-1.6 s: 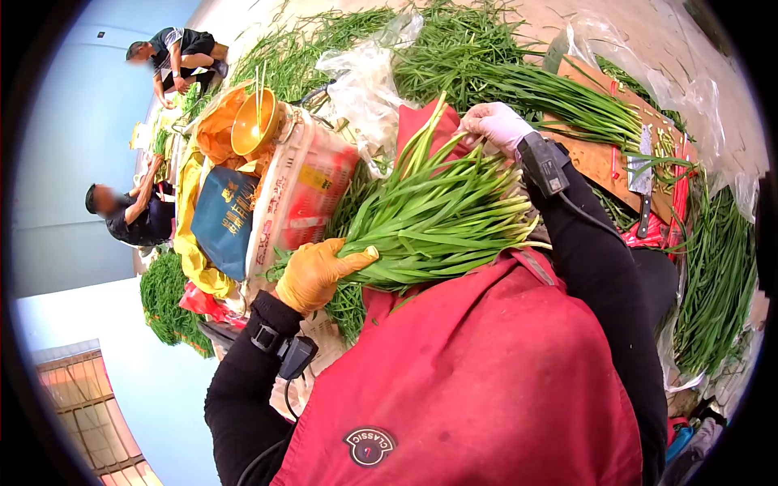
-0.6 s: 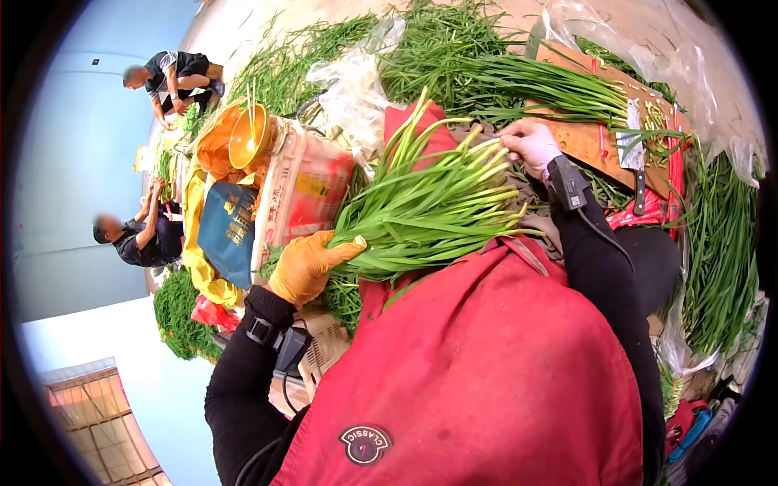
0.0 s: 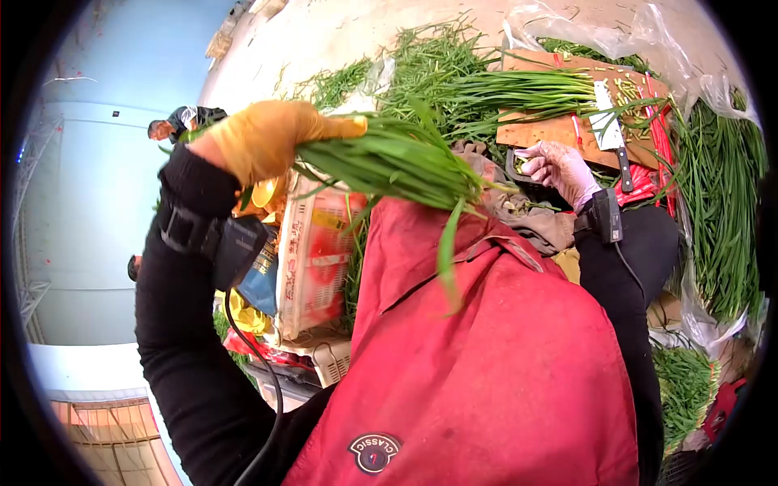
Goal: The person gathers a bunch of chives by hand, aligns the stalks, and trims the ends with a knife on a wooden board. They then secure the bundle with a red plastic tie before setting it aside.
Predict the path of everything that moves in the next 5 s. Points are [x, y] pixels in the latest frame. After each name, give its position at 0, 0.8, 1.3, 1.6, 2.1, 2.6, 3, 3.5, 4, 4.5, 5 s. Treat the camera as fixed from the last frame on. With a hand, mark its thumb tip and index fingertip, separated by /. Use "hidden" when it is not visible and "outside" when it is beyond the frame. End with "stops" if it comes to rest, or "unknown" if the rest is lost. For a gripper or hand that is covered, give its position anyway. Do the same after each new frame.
bunch of green chives: [395, 160] [455, 210] [431, 220] [434, 211] [430, 184] [438, 194] [367, 188] [401, 233] [425, 217] [412, 218] [411, 215]
left hand: [316, 154]/[357, 130] [365, 264]/[408, 238] [354, 319]/[377, 293] [314, 171]/[324, 163] [418, 132]/[436, 116] [428, 158]/[445, 164] [373, 144]/[402, 121] [391, 224]/[429, 201] [400, 207]/[445, 195] [393, 202]/[437, 191] [396, 188]/[432, 183]
right hand: [542, 142]/[524, 154] [543, 166]/[494, 172] [489, 157]/[475, 154] [480, 133]/[462, 134] [478, 135]/[453, 126] [449, 133]/[441, 125] [397, 87]/[388, 85] [431, 179]/[428, 165] [478, 115]/[471, 89] [476, 155]/[485, 131] [443, 176]/[438, 166]

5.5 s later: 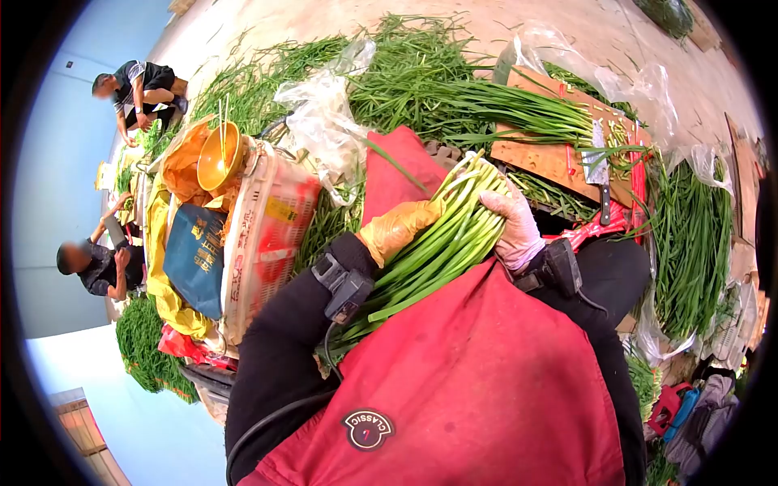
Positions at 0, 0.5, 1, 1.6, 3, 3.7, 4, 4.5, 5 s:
bunch of green chives: [438, 245] [439, 247] [439, 251] [425, 250] [472, 244] [460, 228] [459, 220] [457, 215] [433, 238]
brown cloth rag: [445, 156] [445, 156] [445, 156] [445, 156] [445, 156] [445, 156] [445, 156] [483, 149] [478, 150]
left hand: [446, 201]/[465, 217] [444, 205]/[467, 211] [453, 209]/[474, 211] [418, 143]/[433, 149] [478, 263]/[497, 234] [453, 239]/[473, 226] [445, 235]/[460, 226] [443, 231]/[457, 225] [417, 270]/[443, 237]
right hand: [484, 196]/[473, 160] [480, 198]/[488, 138] [483, 190]/[476, 154] [489, 181]/[487, 154] [484, 156]/[480, 158] [526, 194]/[520, 193] [495, 222]/[487, 217] [490, 230]/[493, 223] [510, 101]/[501, 86]

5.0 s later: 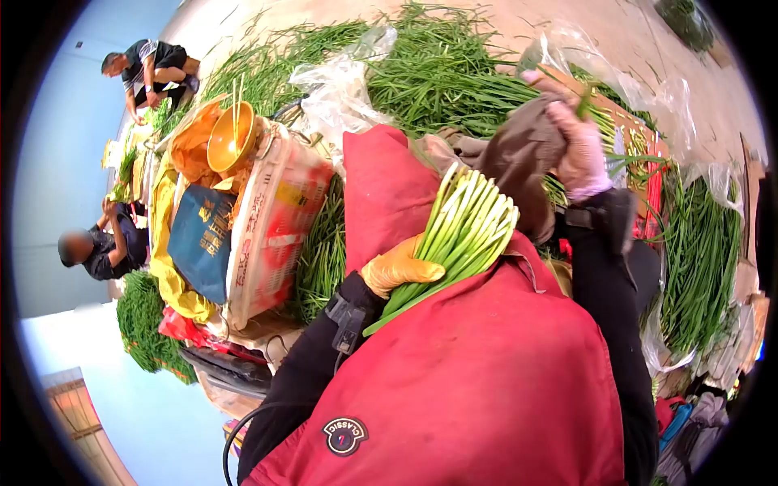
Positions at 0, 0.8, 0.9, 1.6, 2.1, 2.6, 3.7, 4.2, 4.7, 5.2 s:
brown cloth rag: [520, 152] [542, 175] [529, 161] [532, 184] [500, 166] [517, 179] [535, 183] stops
left hand: [444, 270]/[467, 236] [456, 263]/[472, 229] [454, 259]/[467, 229] [455, 267]/[463, 234] [460, 267]/[471, 225] [465, 268]/[473, 228] [472, 275]/[479, 237] [459, 270]/[470, 228] [458, 258]/[467, 216] [462, 258]/[473, 219]
right hand: [548, 103]/[539, 86] [578, 143]/[556, 144] [514, 217]/[503, 207] [558, 165]/[551, 165] [513, 196]/[509, 195] [526, 219]/[524, 215] [473, 213]/[456, 201] [525, 243]/[523, 240] [515, 227]/[507, 229] [526, 222]/[528, 220]

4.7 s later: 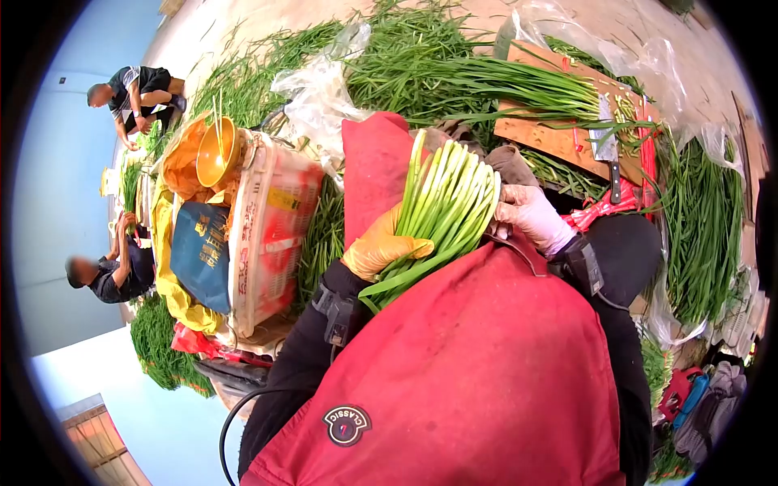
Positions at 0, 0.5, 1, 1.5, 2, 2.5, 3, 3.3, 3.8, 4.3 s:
bunch of green chives: [440, 213] [446, 213] [450, 214] [470, 221] [516, 218] [618, 181] [581, 118] [463, 18] [415, 57] [574, 60]
left hand: [434, 244]/[441, 201] [438, 244]/[447, 203] [438, 247]/[451, 205] [449, 206]/[481, 216] [432, 254]/[461, 225] [370, 174]/[373, 136] [615, 195]/[565, 22] [527, 113]/[493, 55] outside [570, 68]/[576, 32]
right hand: [493, 207]/[486, 210] [504, 201]/[507, 199] [542, 183]/[512, 162] [515, 189]/[460, 141] [643, 143]/[619, 94] unknown

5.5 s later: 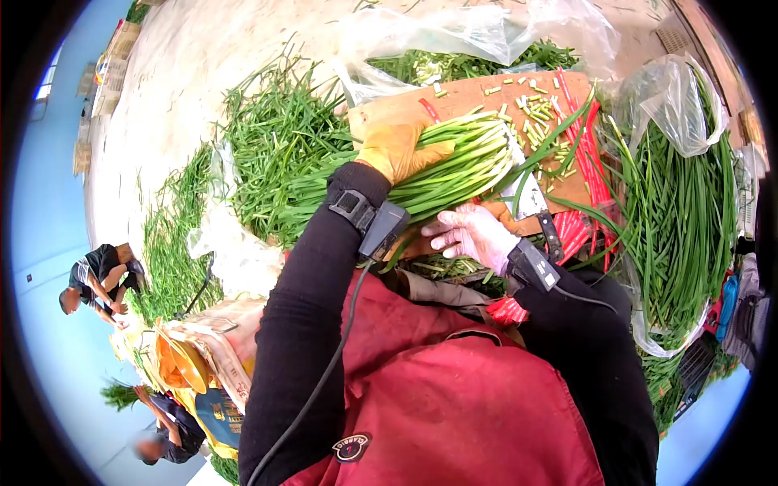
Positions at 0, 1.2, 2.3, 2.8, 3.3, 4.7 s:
left hand: [452, 150]/[435, 136] [456, 205]/[451, 123] [545, 164]/[546, 156] [655, 394]/[656, 376] [552, 398]/[536, 390] [461, 235]/[446, 145]
right hand: [440, 216]/[434, 217] [459, 217]/[461, 230] [563, 197]/[556, 185] [665, 397]/[689, 381] [583, 414]/[565, 380] [536, 216]/[535, 204]

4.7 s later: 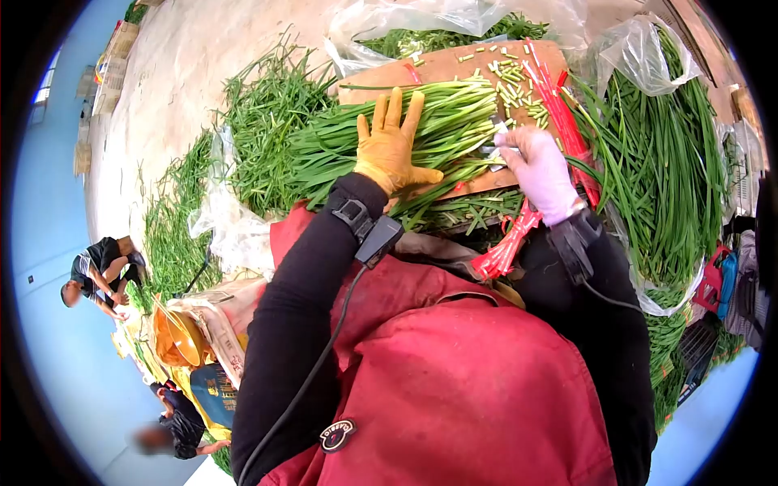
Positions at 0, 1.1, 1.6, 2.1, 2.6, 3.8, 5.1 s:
right hand: [504, 152]/[503, 142] [502, 105]/[504, 104] [494, 121]/[493, 112] [486, 148]/[485, 138] [501, 176]/[501, 182] [479, 151]/[482, 153] [575, 112]/[576, 97]

